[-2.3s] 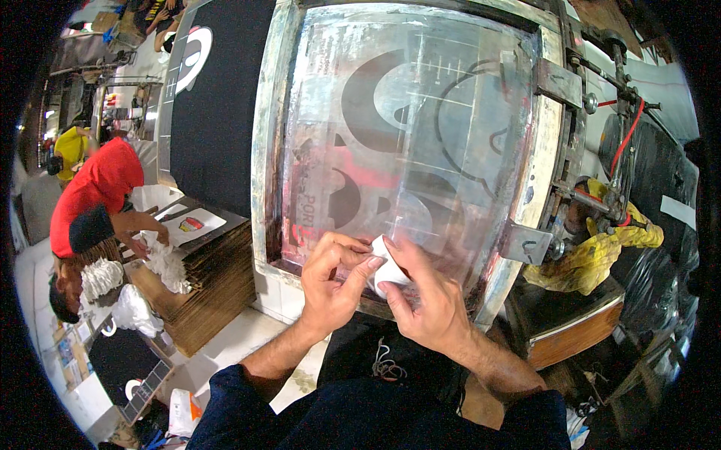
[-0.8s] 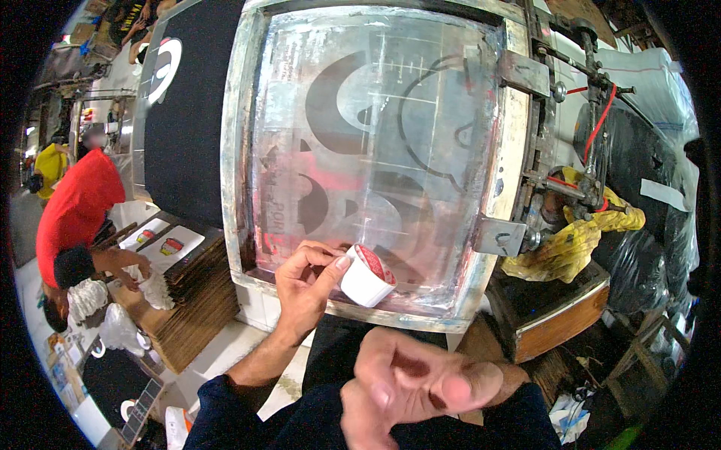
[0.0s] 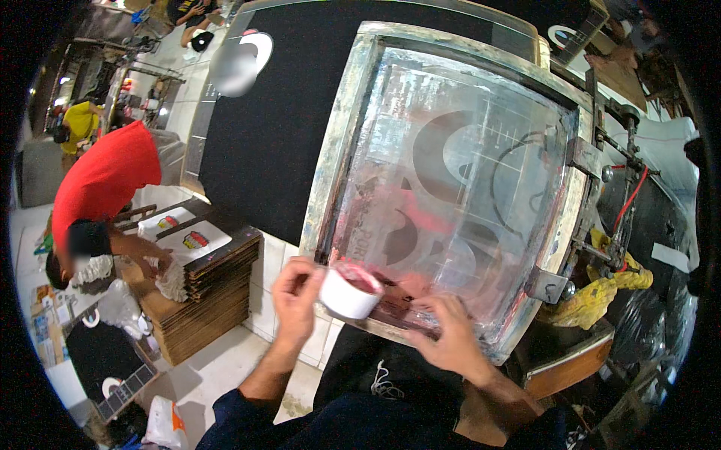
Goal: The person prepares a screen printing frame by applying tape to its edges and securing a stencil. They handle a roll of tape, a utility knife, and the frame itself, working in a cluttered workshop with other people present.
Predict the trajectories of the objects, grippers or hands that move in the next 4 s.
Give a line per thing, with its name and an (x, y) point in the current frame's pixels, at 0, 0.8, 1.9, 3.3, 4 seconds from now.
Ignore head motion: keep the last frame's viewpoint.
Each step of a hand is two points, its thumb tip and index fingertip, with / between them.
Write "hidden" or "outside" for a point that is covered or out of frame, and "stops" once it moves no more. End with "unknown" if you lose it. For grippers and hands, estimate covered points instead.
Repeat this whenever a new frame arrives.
roll of clear tape with red core: (350, 290) (298, 292) (299, 296) (543, 253) (545, 313)
strip of clear tape: hidden hidden hidden (439, 225) (361, 322)
left hand: (324, 273)/(319, 276) (268, 282)/(267, 284) (270, 295)/(275, 295) (316, 197)/(315, 198) (146, 275)/(152, 254)
right hand: (403, 337)/(419, 302) (299, 313)/(295, 281) (307, 314)/(289, 286) (527, 272)/(533, 250) (558, 295)/(571, 275)

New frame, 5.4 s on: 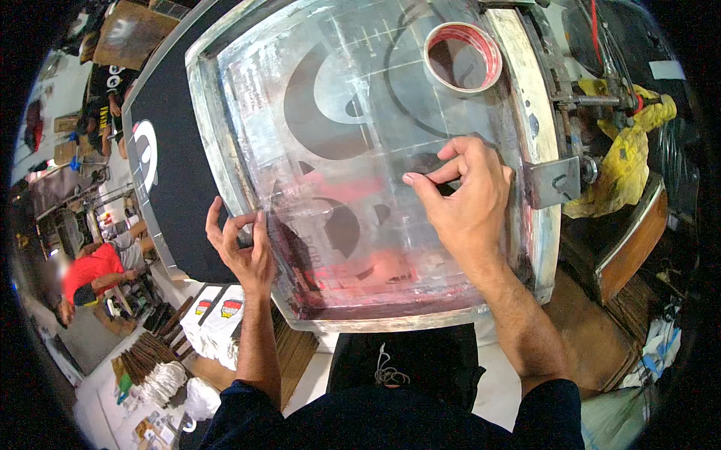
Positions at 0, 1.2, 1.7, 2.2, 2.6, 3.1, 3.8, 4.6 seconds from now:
roll of clear tape with red core: (462, 58) (462, 58) (462, 58) (462, 58) (462, 58) (462, 58) (462, 58) (367, 194)
strip of clear tape: (336, 214) (345, 229) (343, 229) (343, 230) (336, 233) (342, 229) (368, 217) hidden
left hand: (260, 215)/(253, 218) (264, 228)/(260, 228) (265, 229)/(261, 227) (265, 229)/(260, 228) (268, 230)/(263, 227) (264, 233)/(254, 226) (346, 233)/(289, 205) (403, 232)/(323, 154)
right hand: (416, 179)/(445, 153) (421, 191)/(447, 164) (421, 194)/(448, 165) (421, 195)/(446, 166) (403, 231)/(396, 198) (306, 259)/(287, 229) (444, 243)/(435, 194) (398, 209)/(376, 169)

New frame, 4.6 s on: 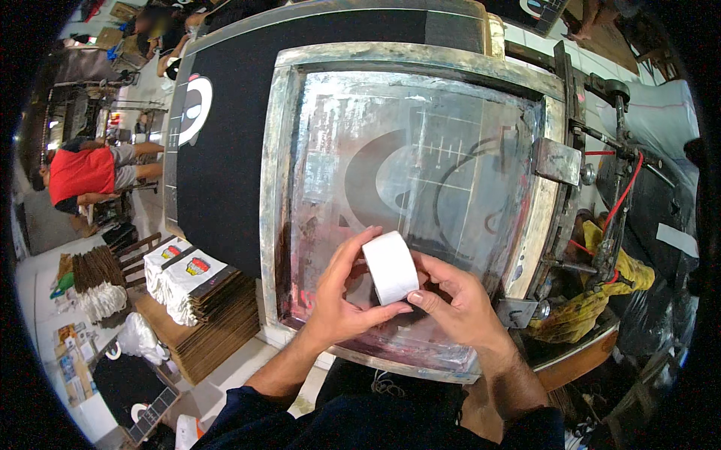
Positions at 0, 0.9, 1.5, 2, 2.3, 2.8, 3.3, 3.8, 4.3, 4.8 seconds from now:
roll of clear tape with red core: (390, 268) (354, 206) (344, 193) (339, 188) (324, 202) (253, 227) (253, 331) (203, 398) (235, 185) (236, 151)
screen printing frame with cartoon stencil: (412, 208) (412, 208) (412, 208) (412, 208) (412, 208) (412, 208) (412, 208) (391, 222) (379, 238) (400, 268)
left hand: (404, 306)/(373, 227) (353, 246)/(348, 174) (353, 238)/(338, 172) (353, 229)/(331, 165) (324, 221)/(313, 217) (242, 224)/(242, 228) (260, 305)/(257, 310) (203, 354)/(209, 357) (247, 182)/(257, 167) (194, 174)/(214, 156)
right hand: (410, 293)/(405, 254) (385, 217)/(384, 204) (360, 207)/(362, 191) (351, 224)/(359, 208) (375, 186)/(396, 148) (326, 173)/(337, 126) (337, 272)/(334, 227) (308, 387)/(277, 362) (306, 417)/(274, 397) outside

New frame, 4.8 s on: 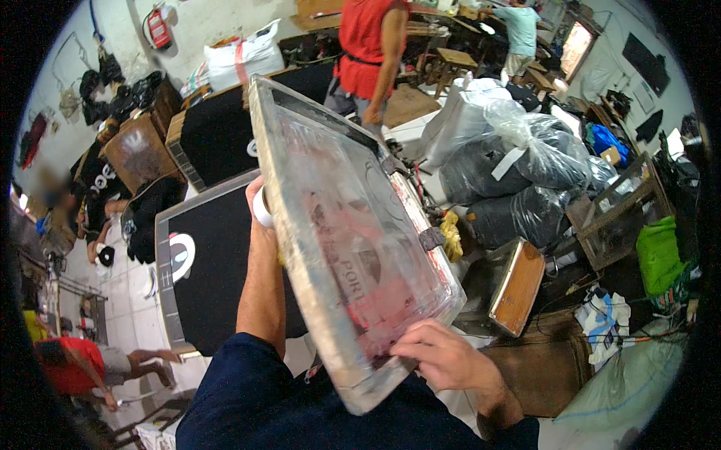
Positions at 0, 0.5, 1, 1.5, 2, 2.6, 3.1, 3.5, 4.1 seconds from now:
roll of clear tape with red core: (264, 208) (470, 178) (509, 211) (493, 215) (495, 186) (514, 159) (547, 183) (593, 182) (604, 204)
screen printing frame with cartoon stencil: (355, 236) (517, 157) (526, 162) (505, 193) (495, 205) (505, 188) stops
left hand: (280, 180)/(292, 170) (475, 149)/(470, 151) (512, 192)/(510, 192) (489, 207)/(486, 205) (485, 178)/(483, 176) (490, 144)/(488, 148) (468, 115)/(465, 115) (461, 80)/(461, 80) (480, 88)/(474, 91)
right hand: (424, 361)/(396, 346) (585, 260)/(589, 238) (601, 213)/(594, 202) (582, 225)/(576, 219) (580, 225)/(569, 225) (512, 168)/(521, 151) (543, 180)/(544, 178) (597, 182)/(600, 173) (605, 210)/(607, 201)

